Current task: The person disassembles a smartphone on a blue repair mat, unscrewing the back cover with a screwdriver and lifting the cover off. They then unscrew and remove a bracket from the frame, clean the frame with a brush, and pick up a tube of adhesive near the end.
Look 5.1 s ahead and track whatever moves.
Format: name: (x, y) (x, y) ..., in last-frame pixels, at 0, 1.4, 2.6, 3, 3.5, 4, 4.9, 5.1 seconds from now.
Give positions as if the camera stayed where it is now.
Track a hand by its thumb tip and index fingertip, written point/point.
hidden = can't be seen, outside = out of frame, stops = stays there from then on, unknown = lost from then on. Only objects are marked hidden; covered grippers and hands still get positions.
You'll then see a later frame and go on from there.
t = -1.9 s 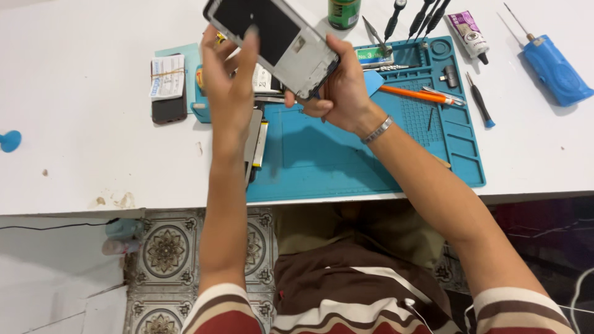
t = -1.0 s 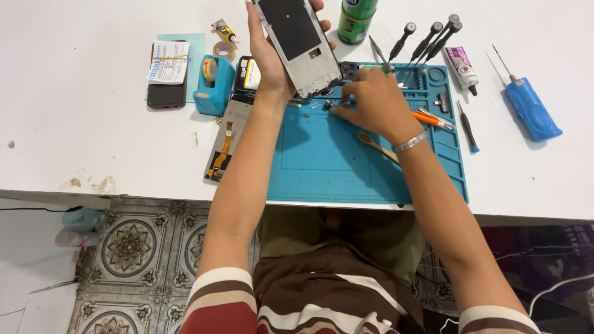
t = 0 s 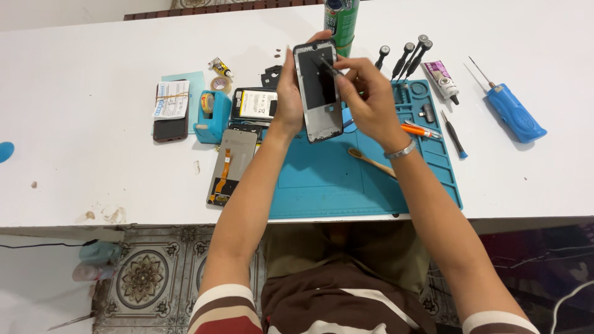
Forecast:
smartphone frame: (318, 91) (329, 97) (295, 77) (277, 78) (281, 80) (323, 95) stops
thick dark gray screwdriver: (342, 77) (360, 78) (331, 119) (331, 120) (324, 128) (341, 105) stops
left hand: (283, 51)/(327, 33) (305, 58)/(350, 46) (263, 46)/(305, 24) (233, 44)/(291, 36) (235, 47)/(300, 43) (290, 60)/(340, 49) (284, 58)/(331, 48) (285, 59)/(333, 48)
right hand: (339, 80)/(339, 68) (348, 77)/(344, 67) (305, 120)/(303, 120) (308, 122)/(305, 118) (305, 131)/(301, 124) (325, 101)/(320, 87) (326, 101)/(318, 93) (328, 99)/(321, 93)

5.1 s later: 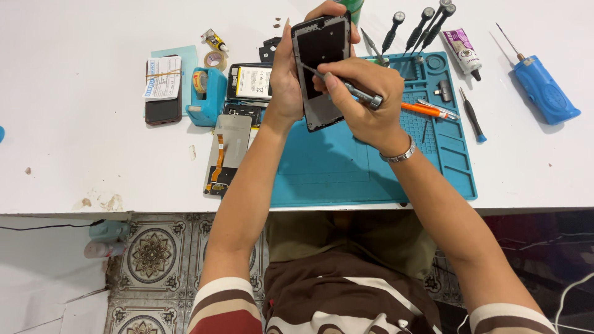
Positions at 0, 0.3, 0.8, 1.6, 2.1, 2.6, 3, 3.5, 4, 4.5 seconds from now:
smartphone frame: (322, 71) (322, 73) (325, 77) (325, 77) (310, 66) (299, 60) (292, 56) (289, 52) (292, 54) (286, 57)
thick dark gray screwdriver: (347, 86) (350, 87) (353, 90) (352, 91) (339, 101) (330, 108) (340, 97) (353, 84) (349, 88) (353, 82)
left hand: (280, 31)/(336, 17) (283, 32)/(337, 18) (287, 33)/(339, 22) (286, 34)/(339, 23) (267, 24)/(320, 11) (249, 17)/(304, 0) (239, 13)/outside (232, 15)/outside (242, 9)/outside (239, 6)/outside
right hand: (330, 79)/(321, 72) (329, 82)/(325, 72) (334, 77)/(327, 77) (329, 80)/(324, 89) (315, 96)/(314, 100) (308, 112)/(312, 119) (318, 101)/(324, 107) (324, 90)/(326, 97) (328, 92)/(333, 93) (334, 81)/(337, 81)

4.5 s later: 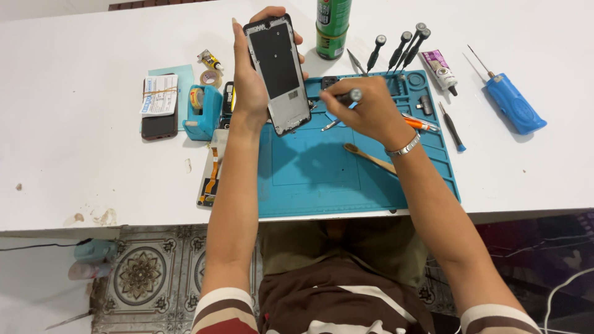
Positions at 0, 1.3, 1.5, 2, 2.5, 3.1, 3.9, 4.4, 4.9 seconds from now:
smartphone frame: (278, 75) (308, 91) (308, 91) (302, 85) (283, 70) (251, 62) (275, 69) (281, 71) (312, 86)
thick dark gray screwdriver: (340, 97) (372, 81) (373, 81) (368, 87) (339, 100) (349, 98) (357, 93) (367, 91) (380, 80)
left hand: (233, 30)/(284, 13) (283, 42)/(332, 44) (283, 42)/(332, 42) (276, 43)/(320, 32) (239, 44)/(280, 17) (186, 64)/(215, 12) (221, 55)/(258, 16) (231, 56)/(270, 18) (271, 60)/(309, 35)
right hand: (322, 97)/(325, 97) (338, 72)/(338, 48) (337, 72)/(337, 49) (329, 81)/(325, 66) (320, 93)/(320, 80) (318, 96)/(317, 84) (317, 91)/(318, 79) (318, 89)/(318, 77) (330, 75)/(329, 62)

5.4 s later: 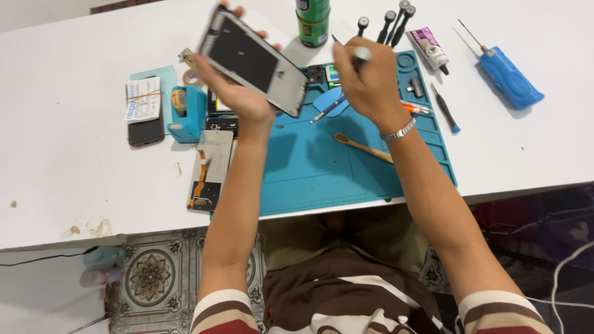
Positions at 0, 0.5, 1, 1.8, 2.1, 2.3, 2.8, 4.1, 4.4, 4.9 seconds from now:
smartphone frame: (252, 61) (248, 57) (249, 56) (253, 63) (244, 64) (231, 60) (285, 79) (301, 93) stops
thick dark gray screwdriver: (353, 52) (380, 89) (394, 92) stops
slim gray precision screwdriver: (394, 26) (394, 26) (394, 26) (336, 83) (321, 108) (323, 106) (350, 71) (355, 71) (351, 73) (337, 84)
left hand: (196, 64)/(226, 17) (192, 64)/(219, 19) (197, 64)/(223, 18) (196, 49)/(238, 18) (177, 58)/(221, 21) (162, 58)/(202, 19) (256, 39)/(301, 42) (289, 48)/(317, 60) (290, 49)/(316, 67) (284, 44)/(312, 56)
right hand: (335, 53)/(343, 74) (379, 100)/(382, 84) (373, 60)/(380, 66) (330, 65)/(343, 70) (313, 103)/(329, 100) (309, 113)/(319, 111) (333, 53)/(323, 53) (334, 53)/(330, 58) (333, 58)/(328, 61) (321, 73)/(326, 74)

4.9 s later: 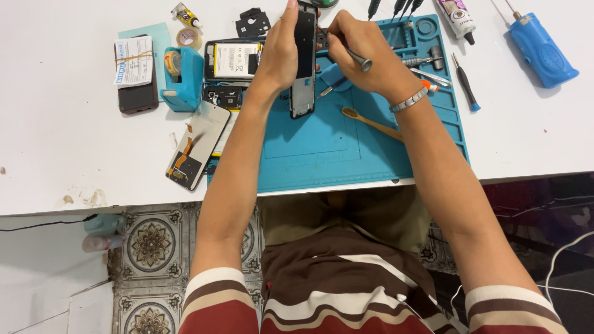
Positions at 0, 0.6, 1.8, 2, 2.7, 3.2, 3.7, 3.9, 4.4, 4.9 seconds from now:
slim gray precision screwdriver: (348, 50) (349, 50) (358, 43) (358, 43) (356, 43) (351, 48) (348, 54) (347, 58) (344, 65) (343, 71)
left hand: (290, 0)/(321, 16) (290, 4)/(320, 21) (287, 6)/(317, 17) (287, 5)/(316, 21) (286, 5)/(315, 15) (283, 3)/(316, 22) (281, 1)/(311, 22) stops
right hand: (330, 37)/(335, 38) (331, 42)/(333, 48) (339, 36)/(333, 44) (340, 35)/(333, 43) (339, 33)/(331, 42) (335, 36)/(338, 63) (330, 48)/(340, 71) (329, 54)/(340, 75) (329, 66)/(342, 85) (327, 76)/(344, 94)

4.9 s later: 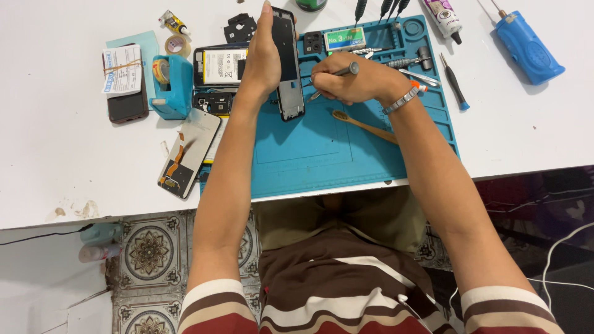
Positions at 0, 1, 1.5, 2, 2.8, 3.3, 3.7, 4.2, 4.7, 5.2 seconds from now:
smartphone frame: (288, 64) (288, 64) (288, 61) (288, 63) (287, 63) (288, 63) (290, 65) (290, 67) (282, 61) (277, 58)
slim gray precision screwdriver: (332, 74) (334, 62) (336, 96) (333, 101) (332, 106) (332, 106) (328, 108) (322, 110) (354, 71) (323, 43)
left hand: (264, 7)/(298, 23) (264, 7)/(299, 27) (264, 4)/(295, 19) (263, 5)/(296, 25) (263, 4)/(299, 19) (266, 8)/(297, 21) (267, 13)/(296, 16) (272, 17)/(300, 16) (244, 5)/(293, 18) (222, 7)/(275, 33)
right hand: (317, 80)/(334, 96) (304, 70)/(318, 98) (312, 90)/(320, 101) (311, 98)/(318, 106) (311, 106)/(328, 112) (309, 108)/(323, 113) (300, 111)/(322, 120) (293, 113)/(317, 122) (315, 74)/(324, 101) (278, 28)/(285, 51)

